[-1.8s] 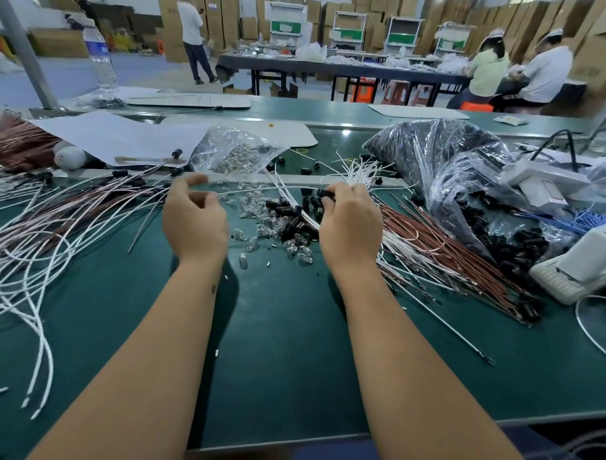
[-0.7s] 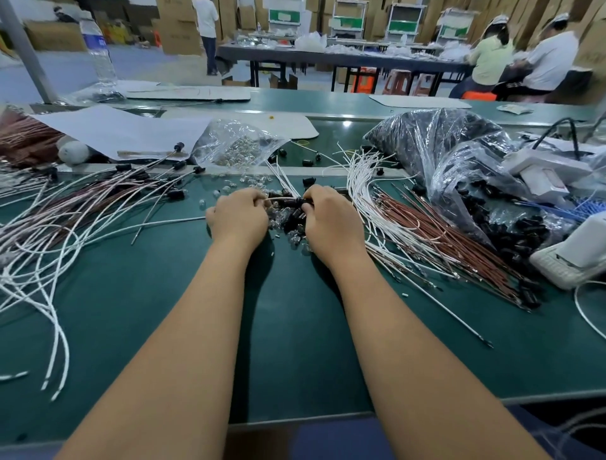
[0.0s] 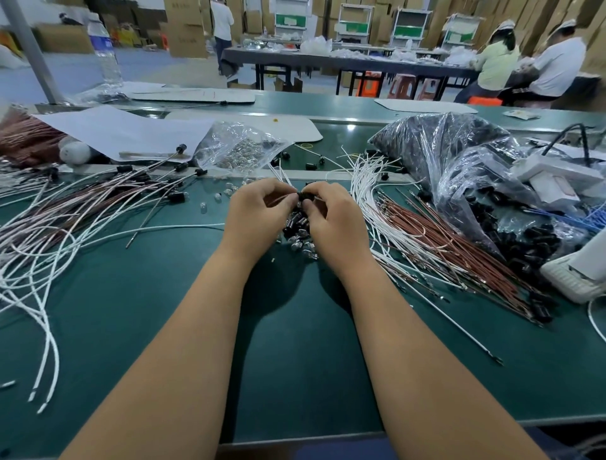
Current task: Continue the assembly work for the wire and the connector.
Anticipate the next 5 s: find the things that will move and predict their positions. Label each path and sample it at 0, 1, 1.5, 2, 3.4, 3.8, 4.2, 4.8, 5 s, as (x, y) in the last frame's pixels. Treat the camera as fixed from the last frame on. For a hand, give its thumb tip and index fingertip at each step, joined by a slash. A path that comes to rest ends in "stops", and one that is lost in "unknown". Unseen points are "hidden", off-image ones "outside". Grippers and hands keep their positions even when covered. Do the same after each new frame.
black connector socket: (304, 197) (299, 196) (306, 193) (307, 198) (281, 182) (282, 185) (286, 188) (297, 195) (298, 194)
white wire: (180, 226) (176, 222) (175, 224) (178, 224) (166, 218) (165, 219) (164, 220) (169, 222) (171, 223)
brown wire: hidden hidden hidden hidden (391, 215) (409, 208) (402, 210) (395, 214) (388, 206)
left hand: (292, 197)/(296, 195) (287, 199)/(292, 197) (295, 197)/(295, 198) (296, 198)/(300, 194) (274, 180)/(277, 183) (274, 184)/(277, 184) (278, 187)/(280, 188) (286, 192)/(288, 194) (287, 192)/(289, 196)
right hand: (306, 201)/(302, 193) (322, 193)/(319, 189) (317, 187)/(314, 189) (317, 185)/(312, 194) (344, 200)/(335, 198) (330, 182)/(324, 184) (329, 187)/(318, 182) (319, 189)/(311, 190) (318, 191)/(305, 187)

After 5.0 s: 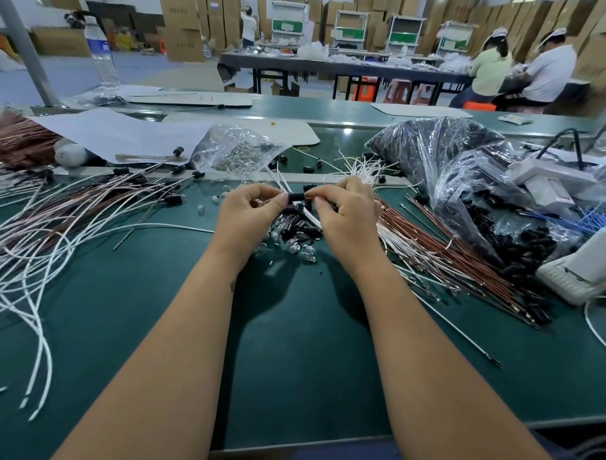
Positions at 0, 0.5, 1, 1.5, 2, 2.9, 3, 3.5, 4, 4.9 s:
black connector socket: (296, 196) (298, 202) (319, 195) (297, 201) (295, 197) (301, 200) (302, 197) (302, 196) (299, 195) (286, 193)
white wire: (169, 226) (173, 223) (159, 211) (175, 219) (174, 221) (173, 224) (174, 226) (176, 226) (174, 226) (167, 225)
brown wire: (386, 209) (376, 200) (253, 194) (218, 220) (215, 228) (211, 233) (211, 236) (211, 243) (208, 244) (197, 251)
left hand: (285, 195)/(287, 198) (290, 206)/(294, 200) (233, 198)/(240, 183) (287, 203)/(290, 200) (284, 202)/(289, 201) (291, 208)/(293, 213) (292, 206)/(295, 212) (290, 206)/(294, 211) (292, 201)/(293, 201) (278, 198)/(283, 203)
right hand: (316, 194)/(303, 189) (307, 206)/(299, 196) (322, 197)/(316, 194) (303, 205)/(297, 194) (313, 195)/(311, 200) (317, 195)/(311, 195) (317, 194)/(312, 194) (317, 194)/(313, 192) (303, 198)/(307, 203) (282, 228)/(292, 212)

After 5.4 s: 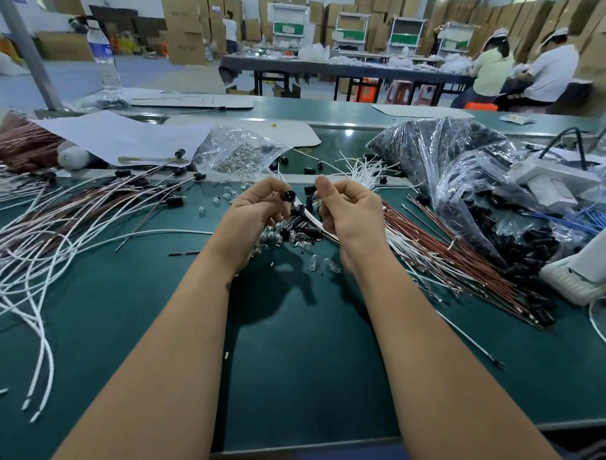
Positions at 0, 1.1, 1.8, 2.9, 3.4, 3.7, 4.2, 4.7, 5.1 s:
black connector socket: (288, 195) (300, 203) (297, 211) (320, 190) (246, 175) (199, 165) stops
white wire: (169, 230) (176, 227) (174, 227) (153, 230) (87, 230) hidden hidden hidden hidden
brown wire: (196, 252) (199, 252) (197, 253) (264, 196) (152, 213) (154, 214) hidden hidden hidden
clear plastic cap: (315, 196) (311, 202) (307, 210) hidden hidden hidden hidden hidden hidden
white wire: hidden hidden hidden hidden hidden hidden hidden (394, 263) (443, 266)
left hand: (278, 204)/(291, 195) (288, 205)/(294, 211) (288, 211)/(291, 216) (255, 198)/(263, 197) (219, 194)/(220, 166) (206, 215)/(192, 195) (260, 218)/(266, 200) (280, 197)/(299, 173) (306, 205)/(310, 203)
right hand: (316, 179)/(319, 195) (311, 195)/(311, 196) (310, 207)/(308, 212) (334, 187)/(331, 185) (323, 202)/(316, 197) (332, 224)/(328, 222) (330, 229)/(321, 224) (338, 198)/(327, 196) (346, 196)/(337, 178)

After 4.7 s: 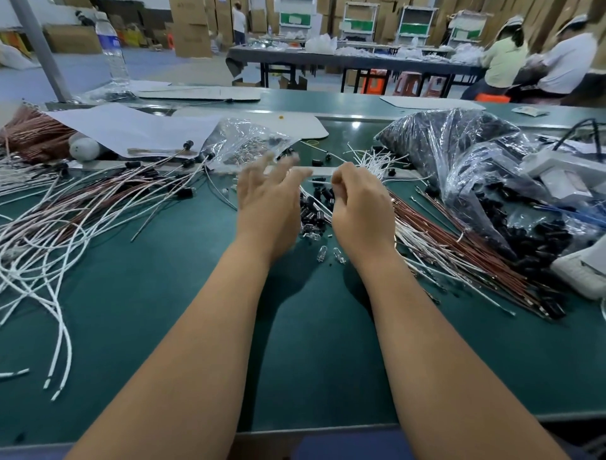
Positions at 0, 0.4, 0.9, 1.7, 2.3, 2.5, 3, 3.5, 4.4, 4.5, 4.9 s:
white wire: (402, 254) (452, 258) (478, 279) (455, 266) (460, 266) (452, 264) (438, 259) (295, 192) (190, 201) (186, 200) (181, 198)
black connector socket: hidden hidden (320, 216) (297, 186) (303, 194) (304, 194) (300, 195) (305, 188) (302, 194) (297, 193) (285, 188)
left hand: (289, 188)/(308, 164) (315, 196)/(319, 194) (329, 212)/(324, 206) (289, 191)/(296, 180) (300, 201)/(298, 187) (295, 195)/(300, 186) (293, 190)/(290, 167) (276, 181)/(287, 166) (291, 193)/(295, 192) (284, 191)/(288, 191) (273, 186)/(278, 189)
right hand: (347, 189)/(336, 187) (355, 187)/(347, 169) (355, 203)/(347, 193) (322, 196)/(313, 192) (327, 197)/(315, 171) (320, 196)/(315, 173) (306, 198)/(299, 193) (312, 189)/(309, 185) (307, 197)/(302, 191) (310, 199)/(307, 187) (327, 191)/(319, 182)

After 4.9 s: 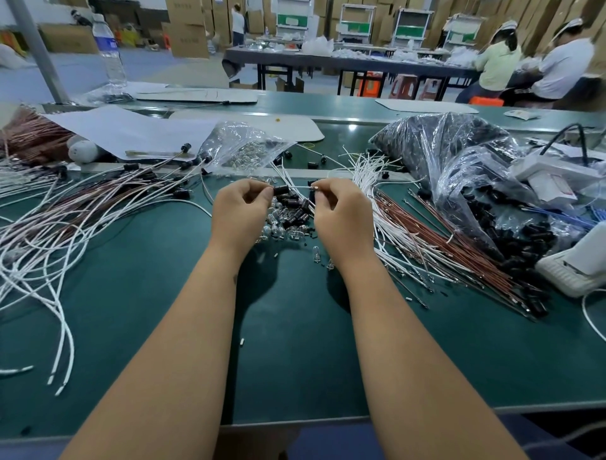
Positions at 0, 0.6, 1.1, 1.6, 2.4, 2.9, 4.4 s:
black connector socket: (281, 191) (284, 187) (290, 185) (297, 188) (302, 191) (300, 190) (293, 188)
left hand: (270, 189)/(274, 192) (272, 189)/(275, 187) (278, 185)/(281, 184) (284, 188)/(285, 186) (296, 192)/(302, 189) (293, 189)/(294, 190) (283, 184)/(285, 188)
right hand: (322, 194)/(314, 185) (322, 187)/(319, 180) (322, 185)/(318, 177) (325, 186)/(322, 178) (309, 188)/(305, 186) (388, 198)/(379, 180) (317, 192)/(308, 190)

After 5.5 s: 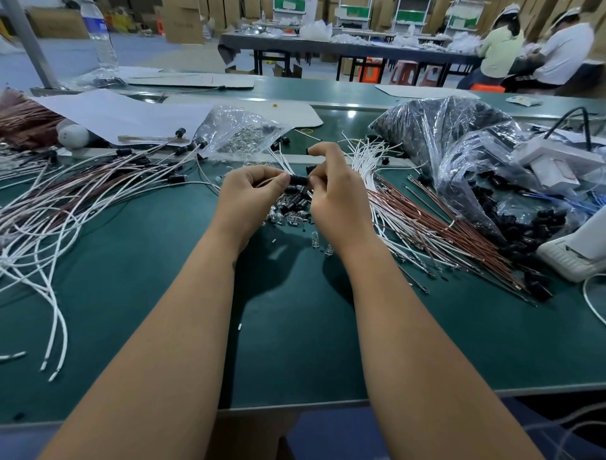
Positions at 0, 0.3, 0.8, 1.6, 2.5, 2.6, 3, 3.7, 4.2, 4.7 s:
black connector socket: (298, 180) (296, 178) (311, 177) (291, 176) (299, 179) (298, 179) (297, 178) (299, 174) (296, 172) (260, 159)
brown wire: (377, 194) (270, 176) (270, 176) (209, 223) (211, 224) (210, 225) (210, 226) (212, 222) (208, 228) (194, 237)
left hand: (289, 176)/(292, 178) (289, 180)/(290, 176) (256, 186)/(265, 150) (279, 184)/(286, 187) (290, 186)/(291, 190) (288, 185)/(291, 193) (287, 185)/(290, 187) (288, 182)/(290, 187) (289, 181)/(292, 186) (248, 172)/(260, 173)
right hand: (316, 180)/(309, 152) (299, 183)/(294, 171) (315, 179)/(311, 173) (314, 181)/(305, 176) (319, 174)/(312, 169) (318, 175)/(310, 169) (315, 172)/(310, 169) (312, 172)/(307, 171) (298, 175)/(300, 170) (311, 181)/(308, 196)

